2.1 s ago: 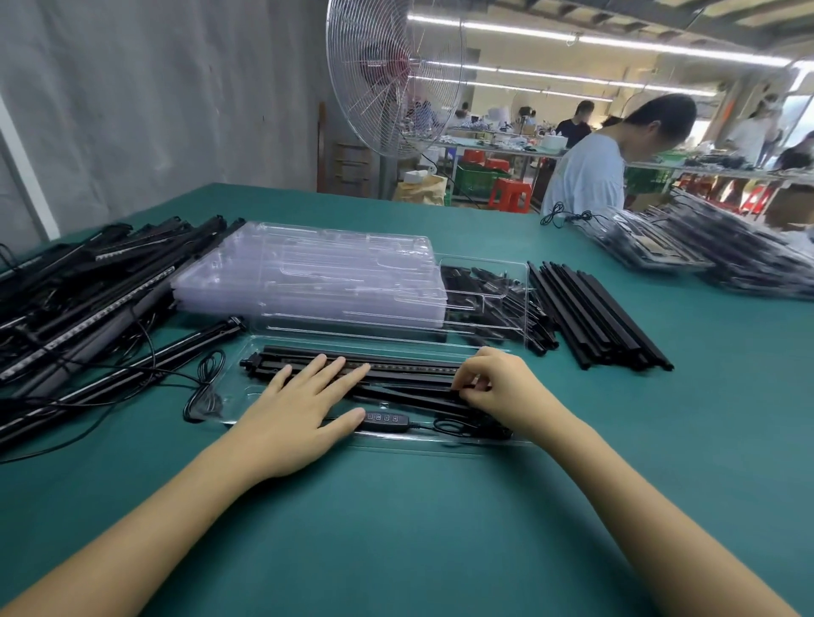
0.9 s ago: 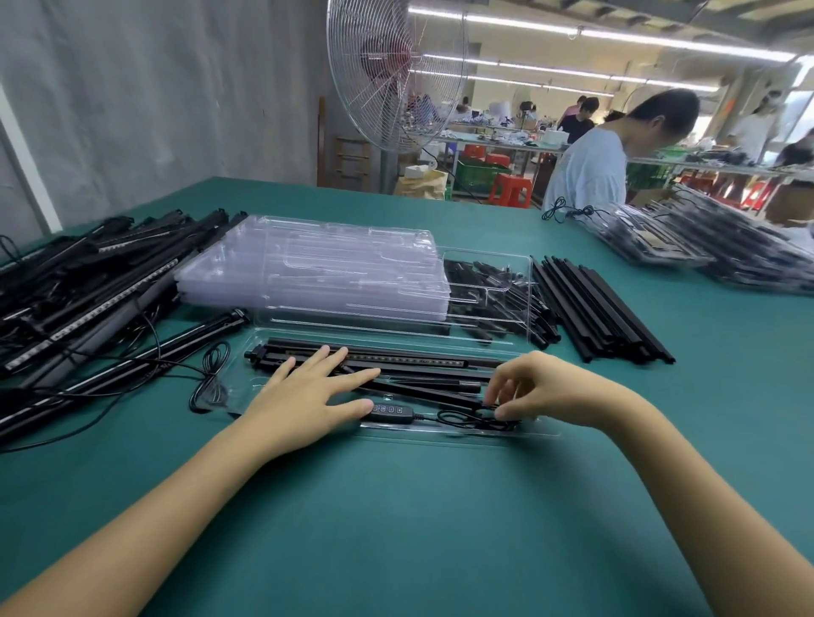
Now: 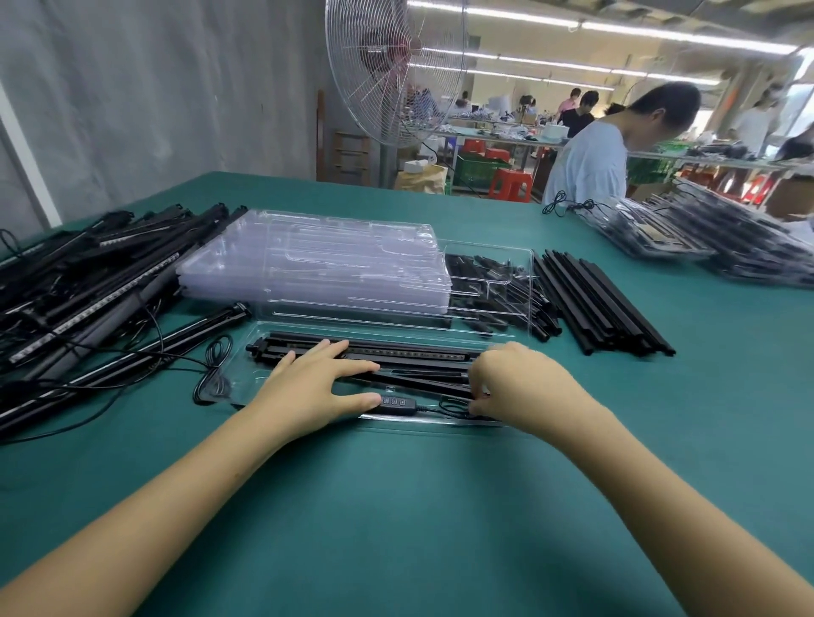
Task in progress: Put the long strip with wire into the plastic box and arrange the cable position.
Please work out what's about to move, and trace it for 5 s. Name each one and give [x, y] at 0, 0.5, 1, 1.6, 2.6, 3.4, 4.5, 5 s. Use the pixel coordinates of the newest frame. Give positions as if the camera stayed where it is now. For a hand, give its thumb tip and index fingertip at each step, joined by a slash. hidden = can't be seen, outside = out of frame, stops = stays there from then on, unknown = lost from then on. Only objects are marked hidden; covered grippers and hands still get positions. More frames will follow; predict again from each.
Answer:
right hand: [472, 396]/[482, 395] [388, 411]/[381, 394] [388, 406]/[387, 389] [388, 399]/[392, 384] [389, 395]/[394, 398] [494, 410]/[506, 412] [445, 407]/[455, 402] [449, 405]/[446, 408]

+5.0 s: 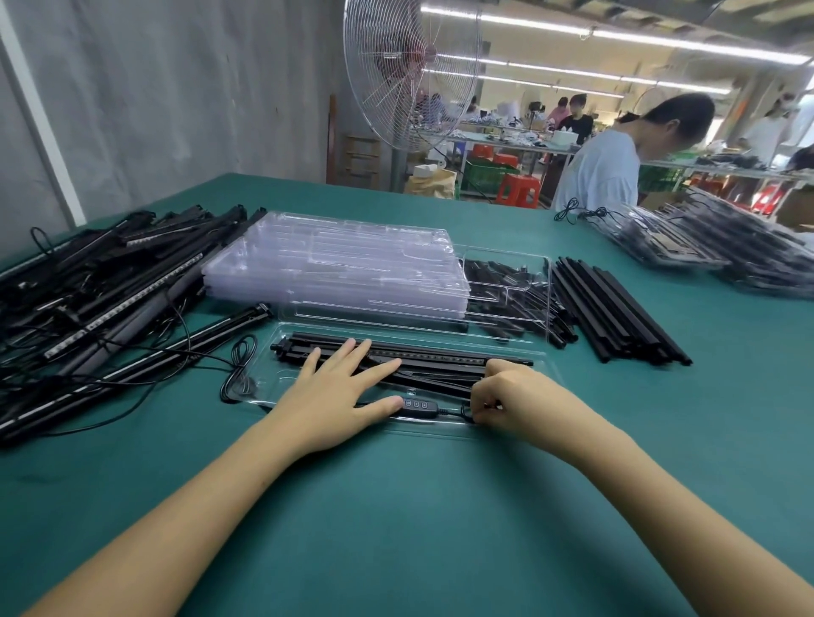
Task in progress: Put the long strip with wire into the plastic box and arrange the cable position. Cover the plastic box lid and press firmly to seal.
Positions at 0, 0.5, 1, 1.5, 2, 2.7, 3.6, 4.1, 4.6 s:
clear plastic clamshell box: [408, 369] [408, 369] [408, 369] [408, 369] [412, 377] [410, 376] [386, 351] [388, 351] [385, 358]
black LED strip with cable and controller: [403, 355] [403, 354] [403, 355] [402, 355] [417, 362] [407, 355] [387, 338] [388, 327] [385, 344]
left hand: [400, 401]/[401, 357] [401, 400]/[402, 358] [400, 401]/[403, 357] [397, 391]/[409, 351] [412, 379]/[417, 365] [393, 402]/[381, 343] [379, 398]/[358, 323] [379, 403]/[355, 322] [379, 401]/[360, 332]
right hand: [470, 410]/[467, 412] [467, 402]/[449, 396] [491, 381]/[467, 395] [499, 248]/[513, 253] [513, 414]/[532, 408] [544, 400]/[575, 419] [537, 383]/[537, 369] [537, 381]/[534, 372] [533, 385]/[529, 381]

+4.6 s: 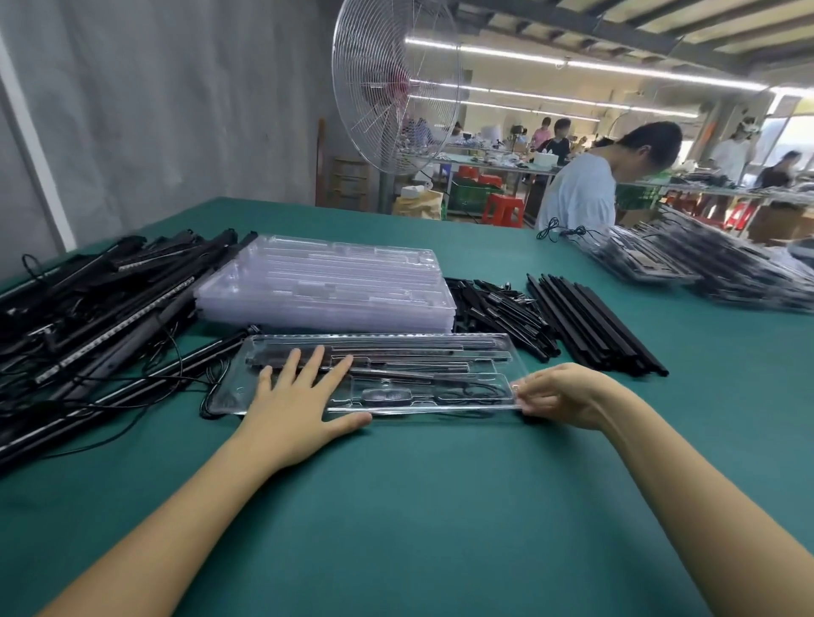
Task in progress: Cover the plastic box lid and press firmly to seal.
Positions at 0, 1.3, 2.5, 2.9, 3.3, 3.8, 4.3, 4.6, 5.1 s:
clear plastic clamshell box: [374, 375] [392, 375] [428, 355] [432, 340] [427, 344] [422, 350] [420, 349] [425, 355] [424, 361]
black LED strip with cable and controller: [374, 361] [389, 366] [429, 333] [432, 319] [428, 319] [424, 326] [423, 323] [425, 335] [424, 351]
left hand: [368, 418]/[349, 351] [387, 409]/[373, 364] [425, 387]/[440, 405] [447, 350]/[443, 359] [431, 361]/[420, 363] [426, 369]/[418, 368] [423, 361]/[418, 364] [416, 357]/[412, 367] [400, 362]/[405, 370]
right hand: [517, 398]/[513, 394] [397, 378]/[393, 408] [430, 360]/[445, 361] [421, 349]/[429, 359] [415, 363]/[426, 363] [407, 369]/[419, 370] [408, 363]/[419, 369] [424, 364]/[430, 372] [419, 372]/[426, 377]

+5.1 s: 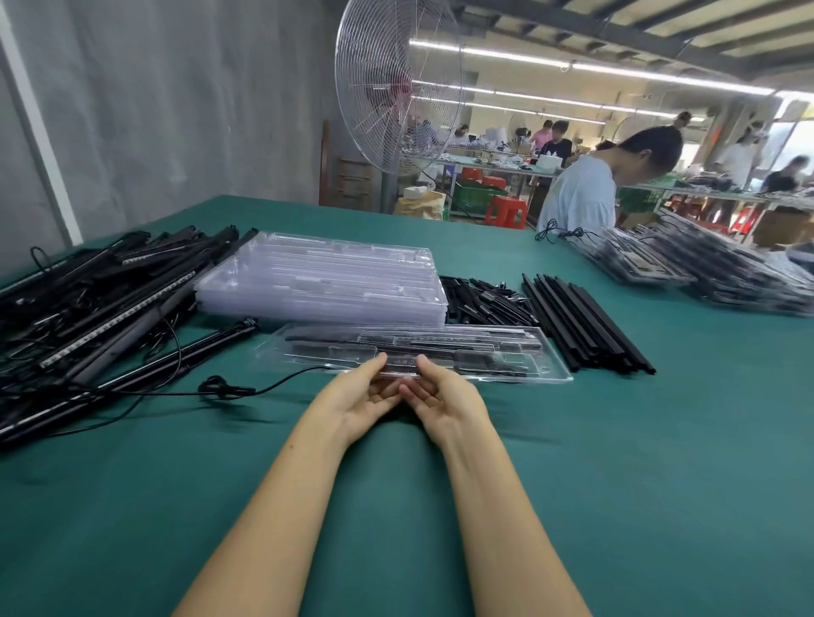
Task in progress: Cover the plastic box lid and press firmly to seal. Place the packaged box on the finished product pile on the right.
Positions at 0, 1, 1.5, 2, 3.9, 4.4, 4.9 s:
clear plastic clamshell box: [413, 354] [462, 340] [446, 358] [438, 379] hidden hidden hidden
black LED strip with cable and controller: [413, 343] [462, 328] [440, 351] [418, 368] hidden hidden hidden
left hand: [390, 355]/[395, 362] [244, 298]/[245, 313] [240, 338]/[257, 370] [356, 305]/[365, 340] unknown
right hand: [408, 364]/[414, 369] [477, 347]/[478, 355] [479, 361]/[484, 371] [500, 322]/[492, 336] unknown

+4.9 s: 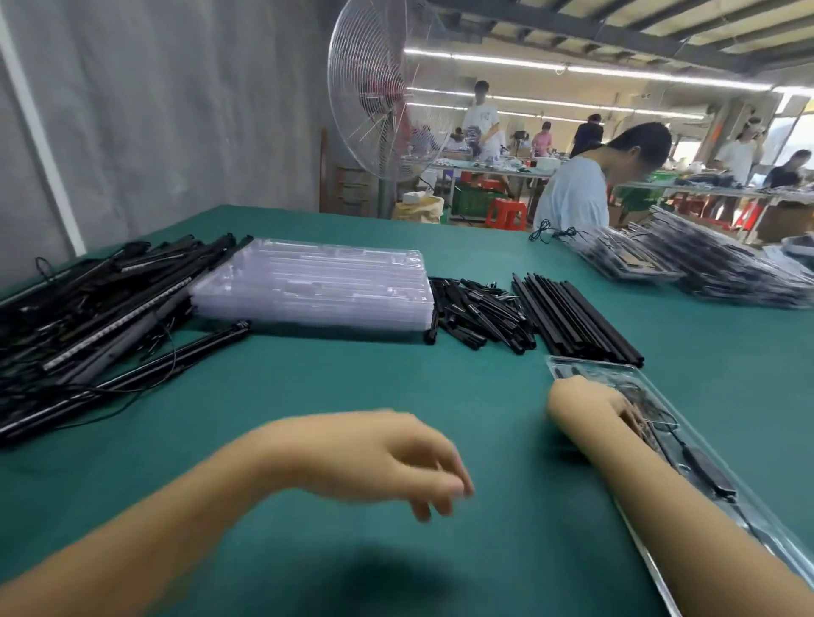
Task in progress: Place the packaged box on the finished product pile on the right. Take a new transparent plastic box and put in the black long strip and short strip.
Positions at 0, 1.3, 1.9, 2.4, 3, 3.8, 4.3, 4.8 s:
clear plastic clamshell box: hidden [616, 409] [603, 399] stops
black LED strip with cable and controller: hidden [624, 420] [598, 400] stops

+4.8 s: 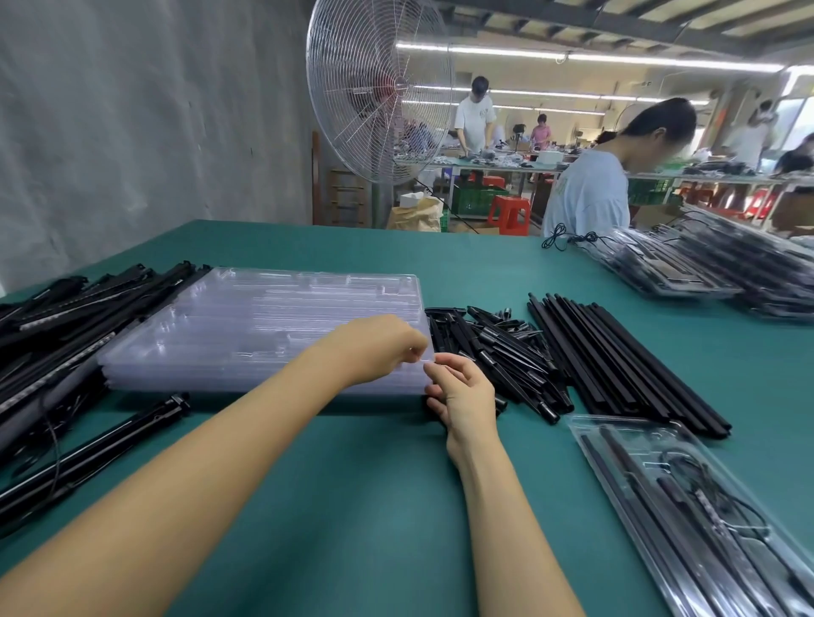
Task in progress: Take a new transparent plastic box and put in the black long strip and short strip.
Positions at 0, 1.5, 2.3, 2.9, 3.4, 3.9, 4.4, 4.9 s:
left hand: [406, 349]/[409, 360] [419, 366]/[412, 364] [346, 358]/[349, 360] [337, 351]/[346, 361] [342, 349]/[337, 358] [340, 346]/[339, 356] [345, 348]/[341, 358] [425, 352]/[424, 357]
right hand: [421, 363]/[431, 359] [425, 362]/[429, 358] [429, 356]/[433, 350] stops

